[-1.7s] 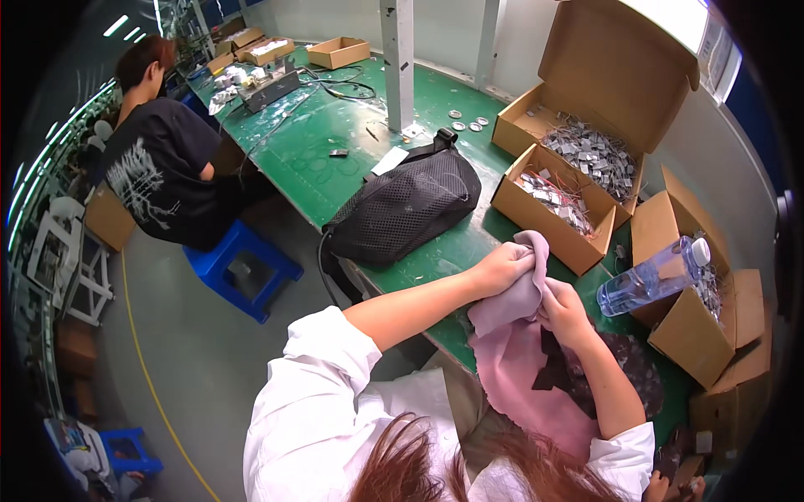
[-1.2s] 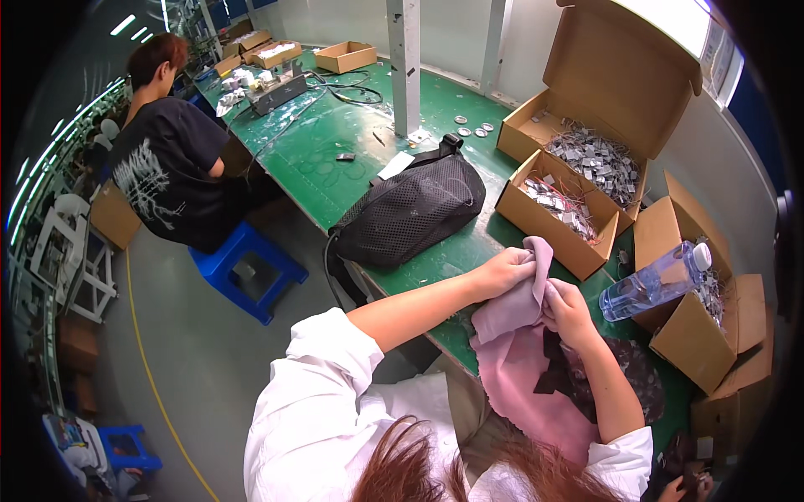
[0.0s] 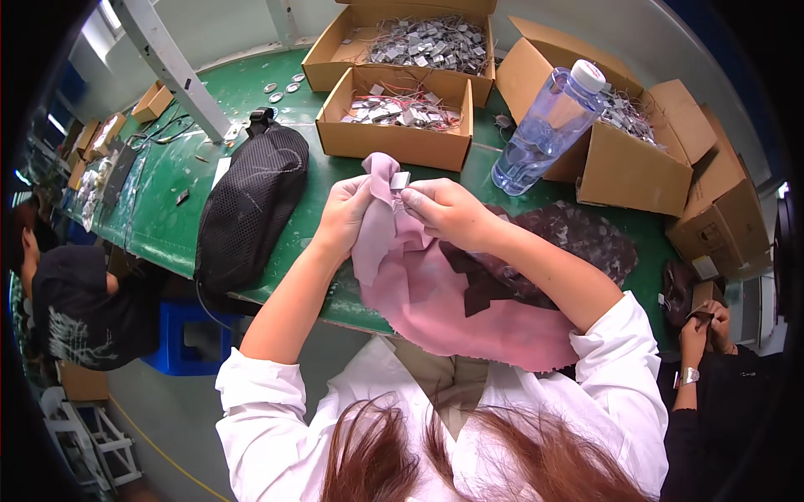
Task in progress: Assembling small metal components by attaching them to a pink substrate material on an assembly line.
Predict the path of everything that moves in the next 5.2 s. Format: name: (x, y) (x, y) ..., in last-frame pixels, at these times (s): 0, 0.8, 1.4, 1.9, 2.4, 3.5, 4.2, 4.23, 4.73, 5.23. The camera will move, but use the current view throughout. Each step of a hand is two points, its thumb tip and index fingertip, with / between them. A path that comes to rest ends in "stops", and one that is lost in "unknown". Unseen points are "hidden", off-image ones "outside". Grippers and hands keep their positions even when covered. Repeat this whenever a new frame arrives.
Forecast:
bunch of wired metal square components: (401, 183) (392, 162) (391, 170) (389, 165) (396, 165) (396, 163) (393, 190) (393, 191) (397, 191) (427, 192)
left hand: (376, 178)/(391, 184) (367, 184)/(383, 171) (376, 177)/(388, 175) (375, 177)/(388, 175) (379, 178)/(393, 175) (378, 186)/(389, 177) (377, 177)/(395, 178) (379, 178)/(396, 180) (380, 178)/(388, 175) (330, 171)/(380, 164)
right hand: (402, 191)/(410, 213) (394, 172)/(395, 198) (390, 176)/(389, 192) (392, 174)/(391, 198) (393, 175)/(391, 195) (402, 168)/(403, 191) (404, 190)/(413, 205) (403, 194)/(409, 206) (411, 196)/(417, 204) (439, 188)/(443, 207)

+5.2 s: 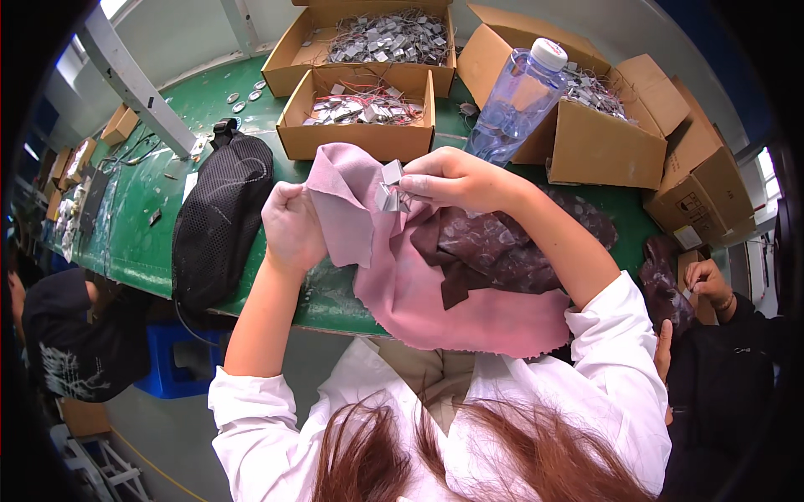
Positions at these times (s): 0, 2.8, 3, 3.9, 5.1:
pink cloth: (396, 270) (364, 241) (364, 243) (357, 245) (367, 238)
bunch of wired metal square components: (391, 187) (353, 188) (354, 190) (360, 194) (357, 185)
left hand: (292, 176)/(342, 164) (380, 199)/(378, 172) (381, 196)/(379, 173) (390, 227)/(386, 178) (363, 201)/(364, 161)
right hand: (402, 182)/(409, 201) (366, 201)/(370, 179) (374, 192)/(373, 176) (368, 222)/(372, 199) (370, 193)/(370, 167)

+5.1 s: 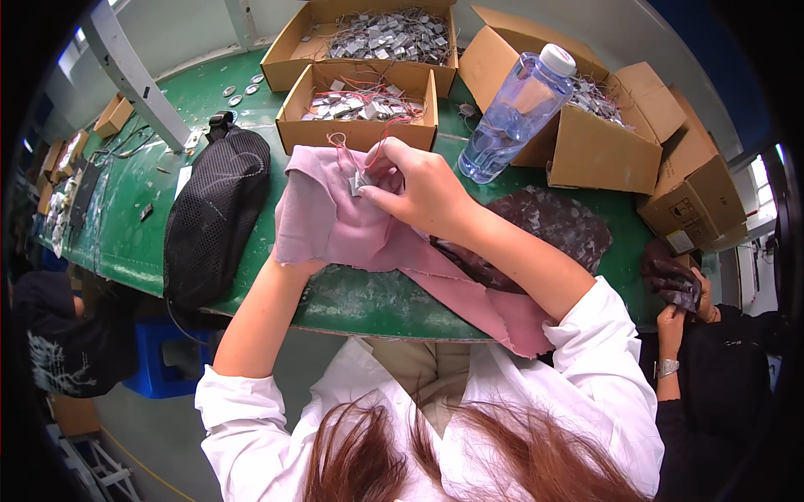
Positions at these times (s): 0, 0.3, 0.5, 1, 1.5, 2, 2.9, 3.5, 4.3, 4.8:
pink cloth: (367, 236) (371, 236) (369, 236) (367, 237) (367, 237) (369, 238) (374, 243) (380, 243) (394, 261) (386, 253)
bunch of wired metal square components: (358, 182) (360, 182) (359, 182) (360, 178) (357, 182) (361, 181) (363, 192) (366, 198) (358, 238) (366, 239)
left hand: (364, 199)/(365, 158) (334, 180)/(356, 156) (338, 184)/(358, 159) (356, 191)/(364, 161) (362, 182)/(376, 160) (373, 202)/(366, 169) (384, 206)/(371, 172) (391, 214)/(397, 189) (379, 210)/(382, 172) (384, 214)/(387, 179)
right hand: (372, 190)/(372, 164) (374, 190)/(373, 161) (374, 189)/(371, 157) (369, 176)/(383, 156) (364, 188)/(372, 166) (373, 183)/(371, 156) (381, 197)/(378, 178) (380, 183)/(384, 171) (386, 231)/(377, 223) (392, 225)/(384, 219)

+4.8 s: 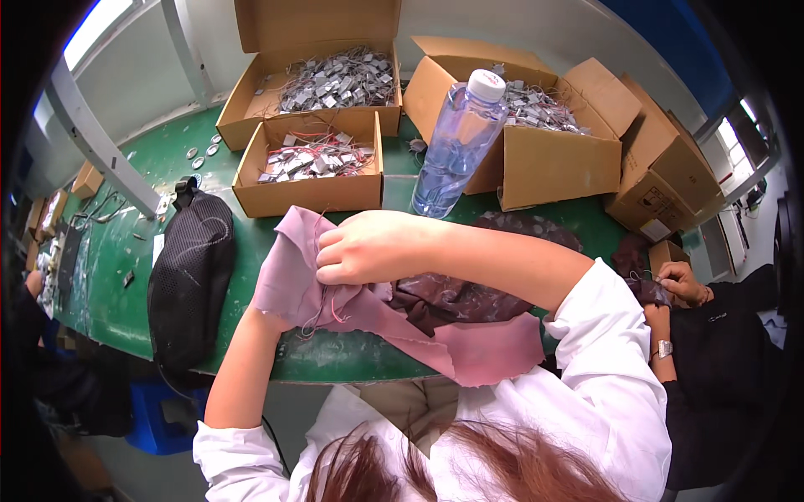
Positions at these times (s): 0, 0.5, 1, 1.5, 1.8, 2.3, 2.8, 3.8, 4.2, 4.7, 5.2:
pink cloth: (352, 305) (352, 301) (356, 302) (349, 306) (345, 310) (356, 306) (354, 298) (352, 294) (373, 314) (398, 312) (408, 326)
bunch of wired metal square components: (329, 295) (330, 277) (330, 271) (326, 276) (326, 281) (337, 265) (355, 218) (354, 227) (358, 255) (357, 241) (336, 243)
left hand: (343, 268)/(343, 233) (315, 241)/(336, 226) (341, 271)/(344, 242) (325, 244)/(334, 233) (293, 233)/(322, 221) (287, 236)/(316, 221) (263, 221)/(310, 206) (252, 247)/(315, 235) (289, 284)/(330, 263) (333, 265)/(353, 257) (329, 263)/(366, 240)
right hand: (352, 279)/(342, 274) (348, 276)/(337, 267) (351, 270)/(327, 257) (338, 284)/(326, 267) (338, 285)/(332, 272) (355, 277)/(342, 259) (358, 230)/(362, 211) (351, 227)/(348, 235) (358, 247)/(348, 254) (362, 247)/(356, 262) (365, 266)/(370, 281)

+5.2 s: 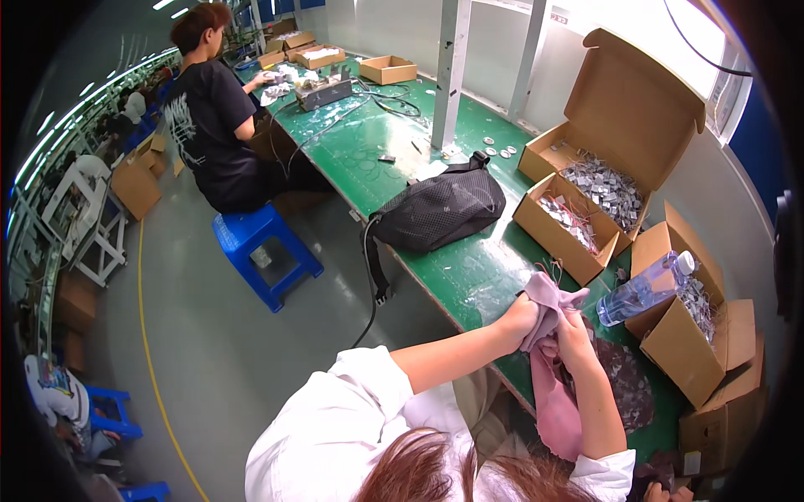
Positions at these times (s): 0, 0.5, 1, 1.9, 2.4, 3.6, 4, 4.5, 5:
pink cloth: (548, 358) (542, 321) (543, 343) (540, 328) (536, 334) (548, 334) (549, 335) (553, 359) (558, 372)
bunch of wired metal square components: (555, 279) (605, 328) (559, 327) (544, 344) (548, 351) (558, 364) (563, 367) (574, 362) (589, 341)
left hand: (552, 282)/(572, 292) (519, 251)/(543, 261) (558, 310)/(566, 306) (548, 283)/(560, 302) (528, 278)/(545, 284) (537, 284)/(550, 286) (538, 280)/(547, 286) (584, 329)/(579, 335) (583, 339)/(582, 338)
right hand: (556, 306)/(551, 317) (607, 314)/(594, 329) (561, 317)/(549, 321) (539, 343)/(533, 353) (545, 355)/(546, 367) (561, 365)/(562, 372) (569, 369)/(570, 376) (570, 377)/(574, 372) (578, 350)/(582, 350)

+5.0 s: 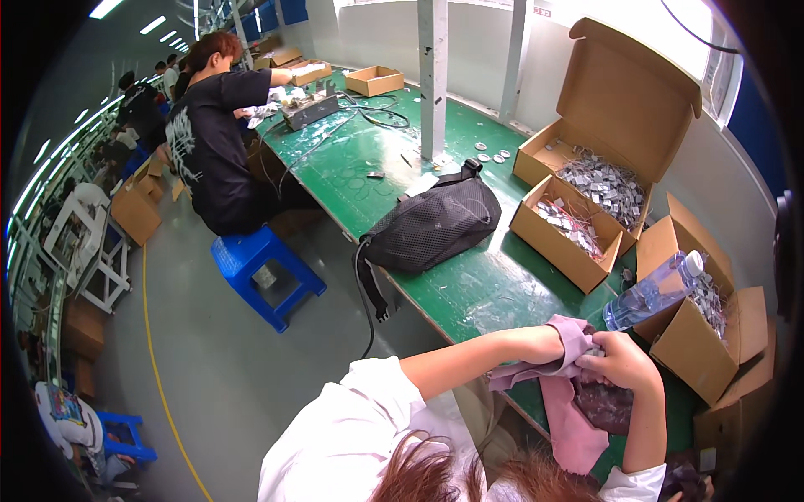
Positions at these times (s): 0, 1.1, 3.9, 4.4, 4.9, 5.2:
pink cloth: (563, 383) (557, 385) (556, 385) (548, 371) (553, 385) (553, 385)
bunch of wired metal square components: (593, 351) hidden (597, 334) (604, 336) hidden hidden
left hand: (586, 347)/(585, 345) (584, 325)/(586, 342) (569, 368)/(575, 349) (548, 336)/(553, 323) (582, 335)/(583, 347) (583, 352)/(584, 345)
right hand: (581, 362)/(585, 361) (586, 299)/(586, 317) (618, 297)/(620, 312) (636, 285)/(633, 306) (575, 304)/(570, 312) (573, 299)/(570, 313)

